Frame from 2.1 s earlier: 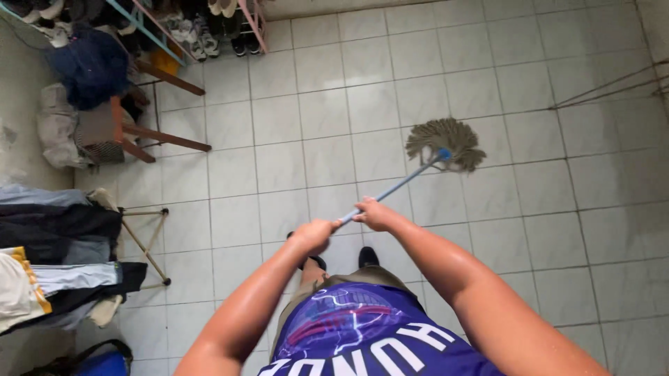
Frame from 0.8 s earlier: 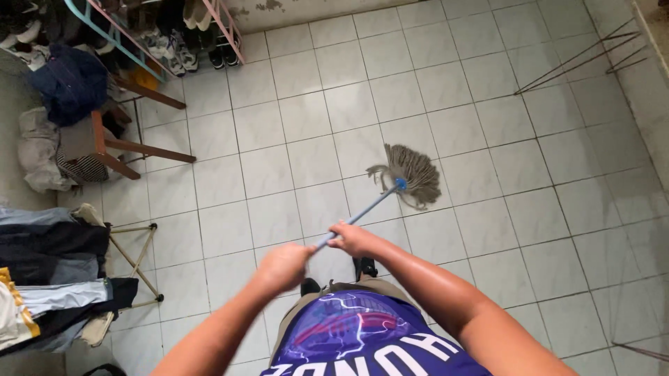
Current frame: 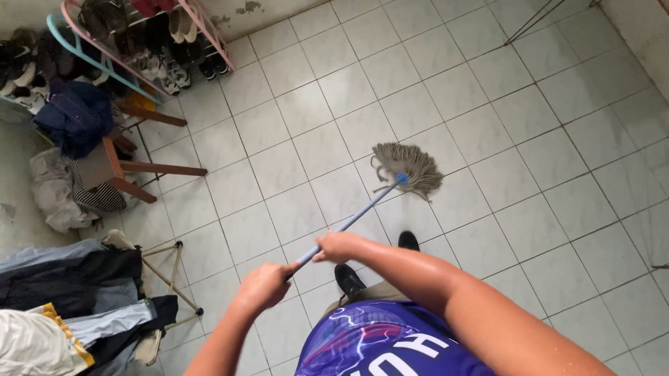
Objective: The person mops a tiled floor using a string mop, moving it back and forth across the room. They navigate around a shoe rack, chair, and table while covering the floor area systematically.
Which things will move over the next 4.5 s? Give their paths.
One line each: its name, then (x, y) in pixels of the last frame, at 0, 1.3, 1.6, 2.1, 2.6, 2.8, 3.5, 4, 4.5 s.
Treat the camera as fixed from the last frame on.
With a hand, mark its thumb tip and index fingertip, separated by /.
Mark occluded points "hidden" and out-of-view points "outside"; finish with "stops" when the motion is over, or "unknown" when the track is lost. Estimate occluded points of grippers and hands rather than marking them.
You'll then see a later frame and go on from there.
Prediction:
gray string mop with blue handle: (374, 202) (458, 173) (412, 186) (452, 165) (411, 182) (444, 156) (460, 153) (445, 172) (478, 143)
left hand: (281, 284)/(299, 268) (380, 241)/(394, 225) (338, 262)/(342, 256) (376, 231)/(388, 214) (321, 265)/(334, 246) (366, 234)/(377, 216) (392, 242)/(403, 220) (384, 275)/(388, 251) (442, 228)/(442, 209)
right hand: (316, 260)/(327, 251) (404, 233)/(409, 206) (368, 255)/(363, 225) (402, 223)/(408, 194) (363, 252)/(359, 221) (391, 220)/(396, 193) (415, 222)/(410, 202) (412, 251)/(402, 223) (438, 206)/(444, 184)

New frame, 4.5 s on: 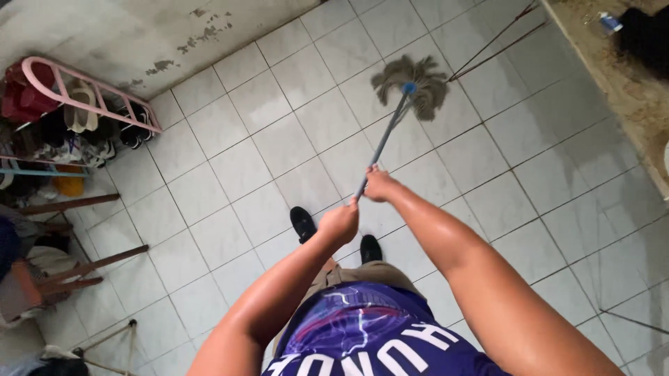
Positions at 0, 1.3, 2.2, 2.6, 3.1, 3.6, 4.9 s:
gray string mop with blue handle: (391, 126) (337, 171) (360, 161) (343, 194) (341, 183) (294, 224) (459, 206)
left hand: (348, 220)/(351, 199) (245, 261)/(261, 247) (293, 264)/(305, 234) (256, 298)/(270, 274) (263, 273)/(271, 257) (173, 313)/(190, 292) (374, 270)/(388, 255)
right hand: (361, 195)/(369, 170) (294, 233)/(304, 232) (331, 215)/(331, 211) (309, 243)/(309, 239) (309, 231)/(311, 230) (244, 272)/(250, 260) (406, 244)/(409, 234)

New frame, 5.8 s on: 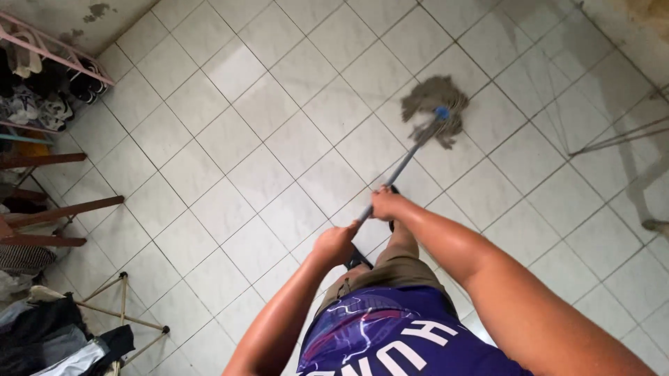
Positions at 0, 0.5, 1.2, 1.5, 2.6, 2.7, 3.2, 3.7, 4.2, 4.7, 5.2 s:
gray string mop with blue handle: (414, 149) (385, 185) (451, 164) (439, 183) (327, 195) (319, 200) (353, 188) (333, 221) (390, 196) (418, 177) (360, 228)
left hand: (348, 244)/(358, 224) (294, 270)/(308, 258) (362, 258)/(381, 232) (346, 266)/(361, 244) (303, 307)/(309, 280) (297, 306)/(304, 279) (311, 297)/(319, 272) (278, 332)/(287, 309) (326, 298)/(340, 276) (346, 265)/(362, 243) (291, 337)/(310, 317)
right hand: (367, 214)/(375, 196) (322, 246)/(341, 232) (389, 225)/(395, 203) (367, 237)/(378, 216) (313, 261)/(307, 247) (306, 262)/(302, 248) (337, 247)/(332, 235) (307, 272)/(305, 261) (355, 252)/(355, 241) (377, 226)/(377, 217) (325, 288)/(329, 271)

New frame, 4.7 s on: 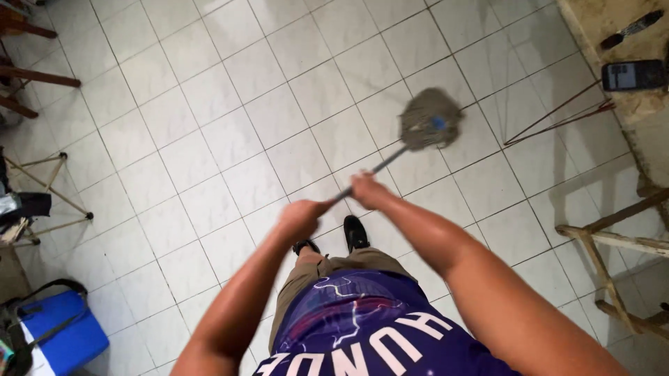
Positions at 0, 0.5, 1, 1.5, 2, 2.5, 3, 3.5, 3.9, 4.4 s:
gray string mop with blue handle: (402, 150) (336, 184) (353, 171) (257, 217) (300, 179) (282, 204) (356, 167) (350, 182) (375, 172) (320, 200)
left hand: (314, 219)/(334, 201) (242, 269)/(266, 256) (283, 254)/(300, 238) (167, 300)/(192, 281) (246, 281)/(259, 265) (196, 279)/(220, 260) (276, 255)/(296, 237) (263, 233)/(287, 217) (288, 243)/(307, 231) (220, 277)/(243, 257)
right hand: (353, 194)/(354, 186) (288, 239)/(295, 224) (320, 222)/(326, 207) (230, 255)/(238, 248) (287, 230)/(289, 225) (257, 238)/(263, 234) (325, 220)/(328, 206) (313, 207)/(319, 208) (337, 215)/(341, 201) (280, 238)/(286, 233)

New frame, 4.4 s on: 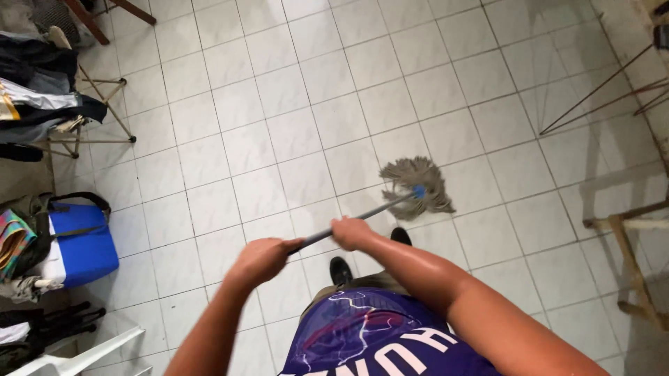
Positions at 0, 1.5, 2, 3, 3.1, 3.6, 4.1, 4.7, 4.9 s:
gray string mop with blue handle: (385, 207) (417, 199) (493, 174) (505, 195) (485, 200) (459, 217) (462, 222) (492, 222) (526, 219)
left hand: (282, 259)/(305, 245) (316, 235)/(334, 228) (397, 233)/(414, 222) (402, 241)/(424, 231) (379, 241)/(405, 229) (362, 229)/(385, 229) (358, 261)/(377, 249) (396, 256)/(407, 244) (432, 260)/(444, 246)
right hand: (334, 235)/(339, 232) (350, 228)/(358, 221) (428, 216)/(430, 204) (430, 230)/(436, 216) (408, 232)/(416, 218) (395, 236)/(402, 223) (383, 255)/(392, 244) (417, 242)/(421, 234) (446, 243)/(457, 229)

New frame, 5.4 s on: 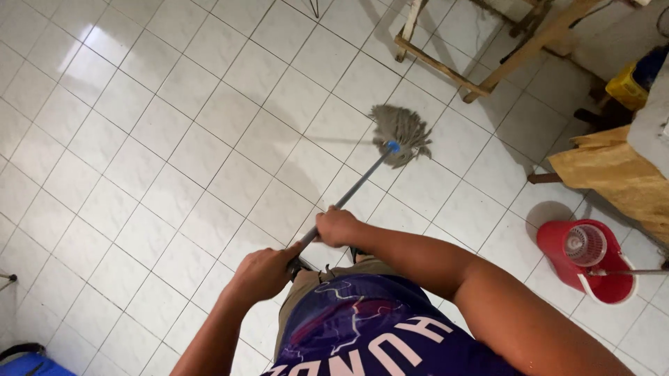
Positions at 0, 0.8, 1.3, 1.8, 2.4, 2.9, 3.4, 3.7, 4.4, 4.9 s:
gray string mop with blue handle: (365, 176) (424, 131) (430, 152) (416, 169) (392, 187) (341, 225) (420, 170) (396, 176) (432, 155) (358, 212)
left hand: (289, 269)/(302, 248) (354, 224)/(370, 195) (345, 221)/(359, 201) (325, 237)/(342, 219) (326, 257)/(335, 246) (257, 303)/(271, 286) (357, 251)/(365, 233) (320, 260)/(332, 238) (362, 239)/(374, 219) (287, 286)/(300, 268)
right hand: (318, 235)/(324, 221) (382, 194)/(382, 174) (374, 197)/(378, 191) (356, 218)/(363, 209) (355, 231)/(361, 224) (300, 271)/(304, 265) (377, 226)/(382, 207) (336, 239)/(340, 225) (383, 215)/(384, 198) (308, 265)/(316, 262)

